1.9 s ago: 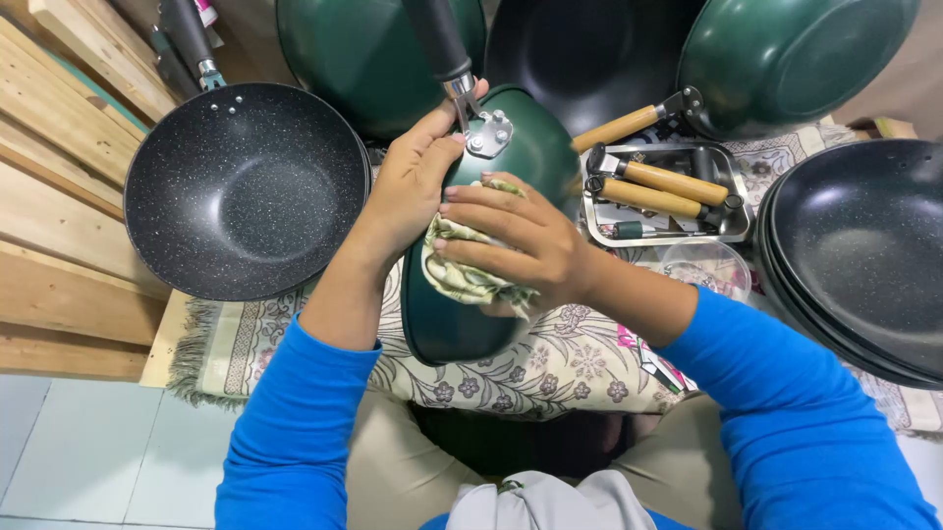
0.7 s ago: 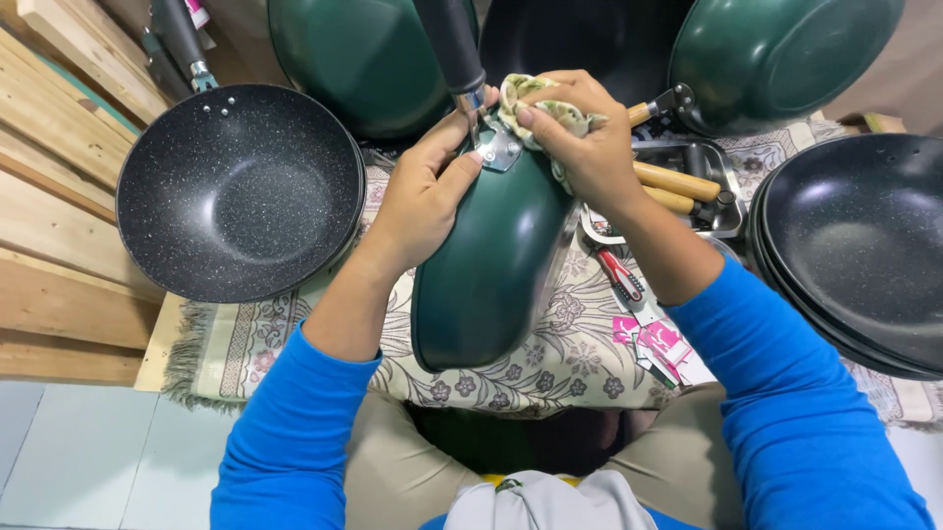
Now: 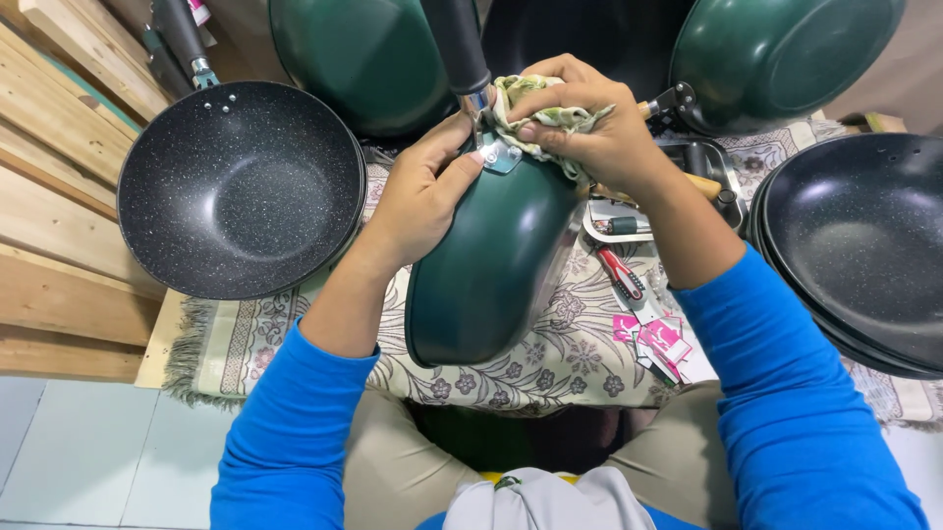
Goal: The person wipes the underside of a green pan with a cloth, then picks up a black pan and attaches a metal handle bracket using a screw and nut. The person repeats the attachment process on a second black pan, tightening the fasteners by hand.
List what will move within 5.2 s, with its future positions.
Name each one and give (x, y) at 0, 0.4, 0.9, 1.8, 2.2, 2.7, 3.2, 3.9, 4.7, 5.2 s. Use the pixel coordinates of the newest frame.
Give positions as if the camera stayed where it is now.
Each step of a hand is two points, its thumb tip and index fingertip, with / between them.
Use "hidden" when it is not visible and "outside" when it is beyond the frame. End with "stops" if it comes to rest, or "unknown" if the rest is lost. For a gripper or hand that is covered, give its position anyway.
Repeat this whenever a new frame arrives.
green and white patterned cloth: (542, 118) (545, 118) (554, 109) (542, 125) (554, 101) (553, 104) (538, 138) (476, 238) (545, 112) (553, 111)
left hand: (482, 151)/(504, 116) (488, 156)/(510, 112) (488, 159)/(502, 101) (478, 150)/(436, 52) (473, 155)/(419, 50) (476, 151)/(419, 50) (465, 132)/(401, 47) (443, 115)/(406, 51) (479, 150)/(425, 53) (481, 149)/(426, 53)
right hand: (518, 137)/(511, 115) (509, 129)/(515, 118) (521, 105)/(529, 101) (517, 130)/(526, 128) (537, 101)/(529, 97) (541, 97)/(535, 98) (532, 152)/(520, 134) (459, 257)/(451, 231) (537, 120)/(522, 105) (548, 108)/(534, 104)

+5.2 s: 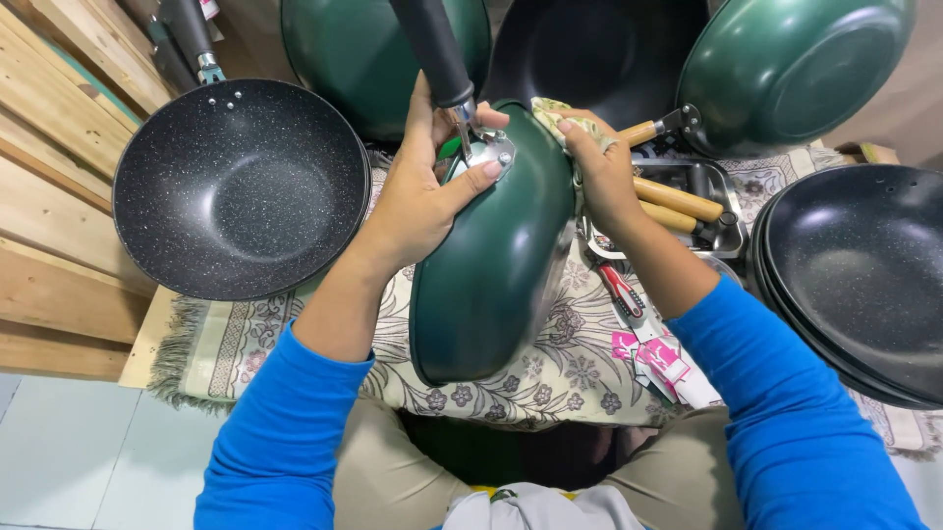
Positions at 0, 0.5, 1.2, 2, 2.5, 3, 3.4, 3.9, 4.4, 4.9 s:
green wok with black handle: (491, 243) (487, 244) (486, 240) (473, 246) (493, 250) (483, 250) (475, 246) (469, 243) (482, 239) (484, 220)
green and white patterned cloth: (567, 127) (550, 143) (552, 135) (517, 216) (566, 152) (550, 132) (550, 244) (530, 287) (552, 242) (582, 241)
left hand: (498, 162)/(448, 63) (490, 157)/(437, 59) (482, 151)/(430, 57) (478, 144)/(444, 76) (498, 161)/(454, 107) (472, 137)/(438, 105) (443, 129)/(402, 94) (423, 131)/(381, 89) (404, 134)/(361, 97) (378, 118)/(317, 107)
right hand: (563, 123)/(548, 118) (545, 160)/(530, 136) (548, 145)/(535, 126) (520, 245)/(497, 210) (556, 141)/(545, 136) (549, 135)/(533, 121) (557, 204)/(540, 212) (527, 326)/(515, 277) (544, 210)/(542, 220) (592, 242)/(576, 215)

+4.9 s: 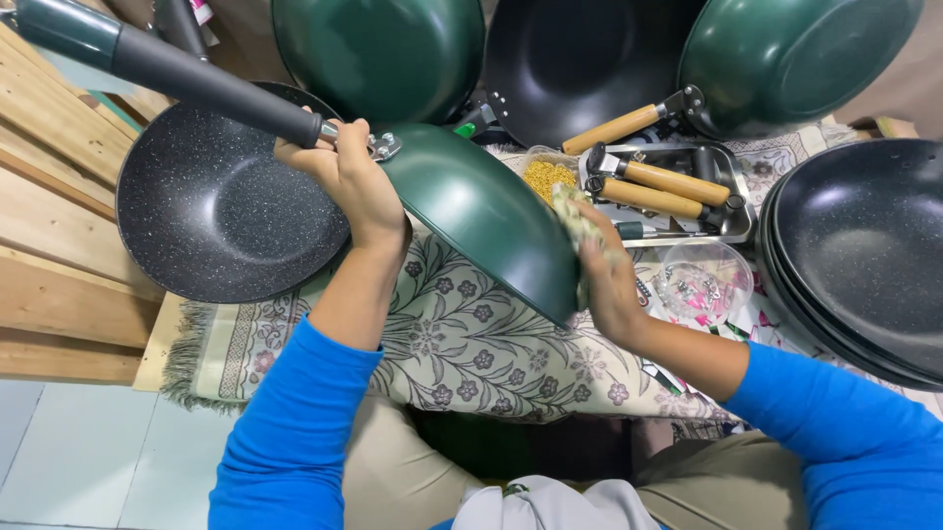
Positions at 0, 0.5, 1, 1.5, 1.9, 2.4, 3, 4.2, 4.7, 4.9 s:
green wok with black handle: (479, 218) (487, 218) (505, 205) (525, 190) (479, 126) (250, 144) (224, 156) (248, 183) stops
green and white patterned cloth: (579, 236) (582, 298) (574, 287) stops
left hand: (366, 120)/(304, 112) (372, 117)/(304, 116) (424, 123)/(334, 94) (397, 169)/(398, 138) (306, 117)/(294, 78) (59, 141)/(24, 127) (96, 139)/(62, 131) (273, 133)/(237, 105) (653, 180)/(654, 156) (791, 231)/(772, 229)
right hand: (588, 236)/(572, 209) (560, 268)/(575, 223) (575, 311)/(593, 202) (613, 271)/(605, 249) (589, 208)/(599, 183) (410, 186)/(415, 126) (354, 175)/(354, 129) (475, 295)/(475, 285) (774, 147)/(775, 127) (922, 151)/(924, 135)

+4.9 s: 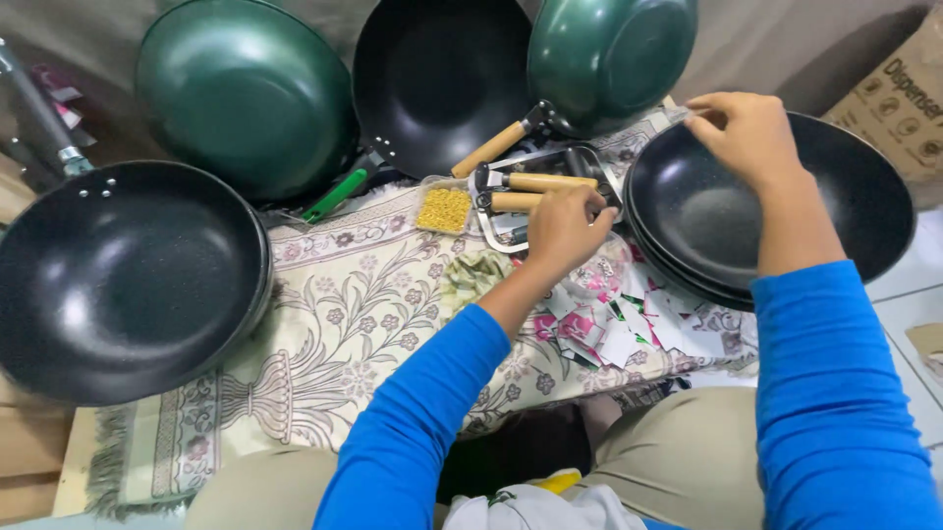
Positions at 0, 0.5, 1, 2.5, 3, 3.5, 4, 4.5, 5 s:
handleless wok with black interior: (766, 202) (737, 192) (746, 194) (395, 301) (399, 303) (394, 312) (381, 327) stops
left hand: (613, 209)/(602, 210) (655, 218)/(626, 239) (651, 216)/(628, 225) (285, 273)/(276, 280) (314, 274)/(294, 264) (332, 277)/(309, 241) (358, 264)/(338, 226) (457, 201)/(456, 184) (494, 190)/(494, 170)
right hand: (690, 120)/(689, 108) (838, 156)/(877, 141) (857, 170)/(874, 156) (500, 298)/(512, 300) (486, 242)/(490, 240) (494, 253)/(492, 253) (511, 231)/(507, 230) (517, 162)/(515, 159) (501, 164)/(503, 163)

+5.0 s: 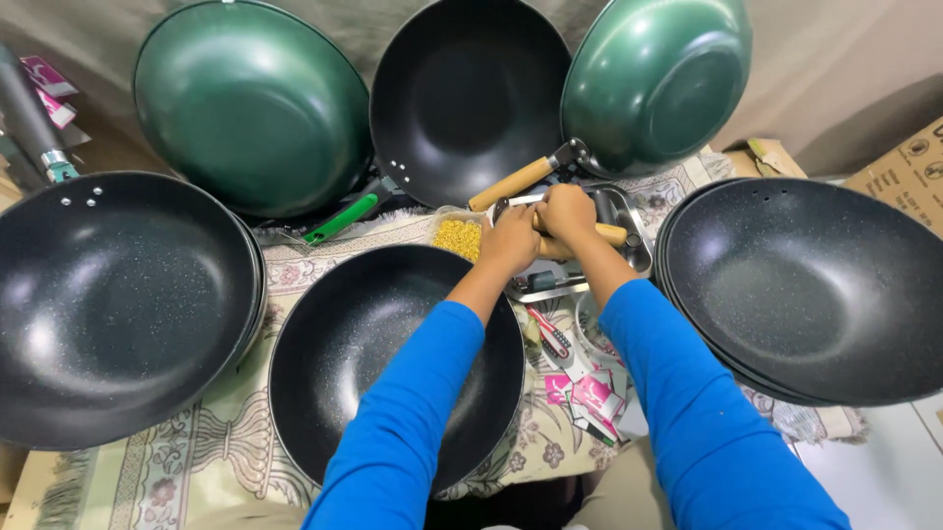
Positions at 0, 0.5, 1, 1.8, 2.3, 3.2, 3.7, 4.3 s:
handleless wok with black interior: (395, 368) (395, 368) (395, 368) (395, 368) (395, 368) (397, 376) (397, 368) (396, 338)
metal handle bracket: hidden hidden (528, 196) (445, 286) (460, 284) (481, 292) stops
left hand: (532, 231)/(533, 209) (532, 239)/(532, 213) (529, 246)/(536, 227) (434, 302)/(439, 295) (445, 303)/(449, 297) (517, 407)/(500, 354) (520, 430)/(507, 376) (491, 405)/(481, 402)
right hand: (541, 204)/(543, 203) (535, 203)/(536, 201) (541, 169)/(547, 166) (448, 259)/(451, 244) (462, 296)/(458, 278) (472, 294)/(475, 289) (478, 297)/(483, 294) (484, 301)/(488, 297)

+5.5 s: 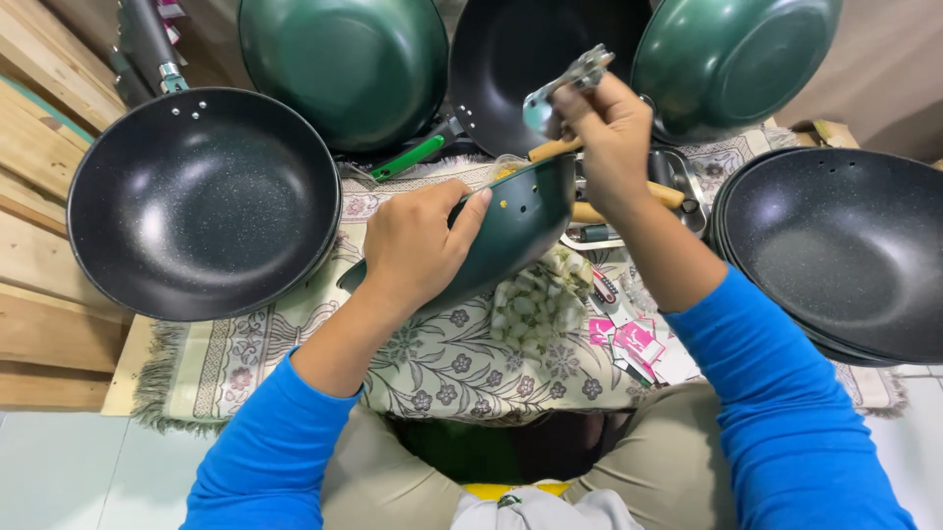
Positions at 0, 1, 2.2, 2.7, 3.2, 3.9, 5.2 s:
handleless wok with black interior: (479, 236) (471, 255) (473, 260) (472, 261) (472, 255) (473, 255) (471, 248)
metal handle bracket: (566, 91) (515, 181) (509, 204) (508, 204) (500, 197) (502, 198) (501, 209)
left hand: (482, 195)/(459, 220) (474, 197)/(466, 218) (481, 212)/(472, 225) (488, 222)/(472, 228) (482, 221)/(467, 223) (481, 224)/(468, 226) (484, 239)/(471, 230)
right hand: (558, 89)/(553, 99) (499, 175)/(503, 179) (492, 199)/(495, 200) (492, 201)/(497, 203) (501, 199)/(497, 177) (506, 224)/(502, 188) (506, 230)/(500, 193)

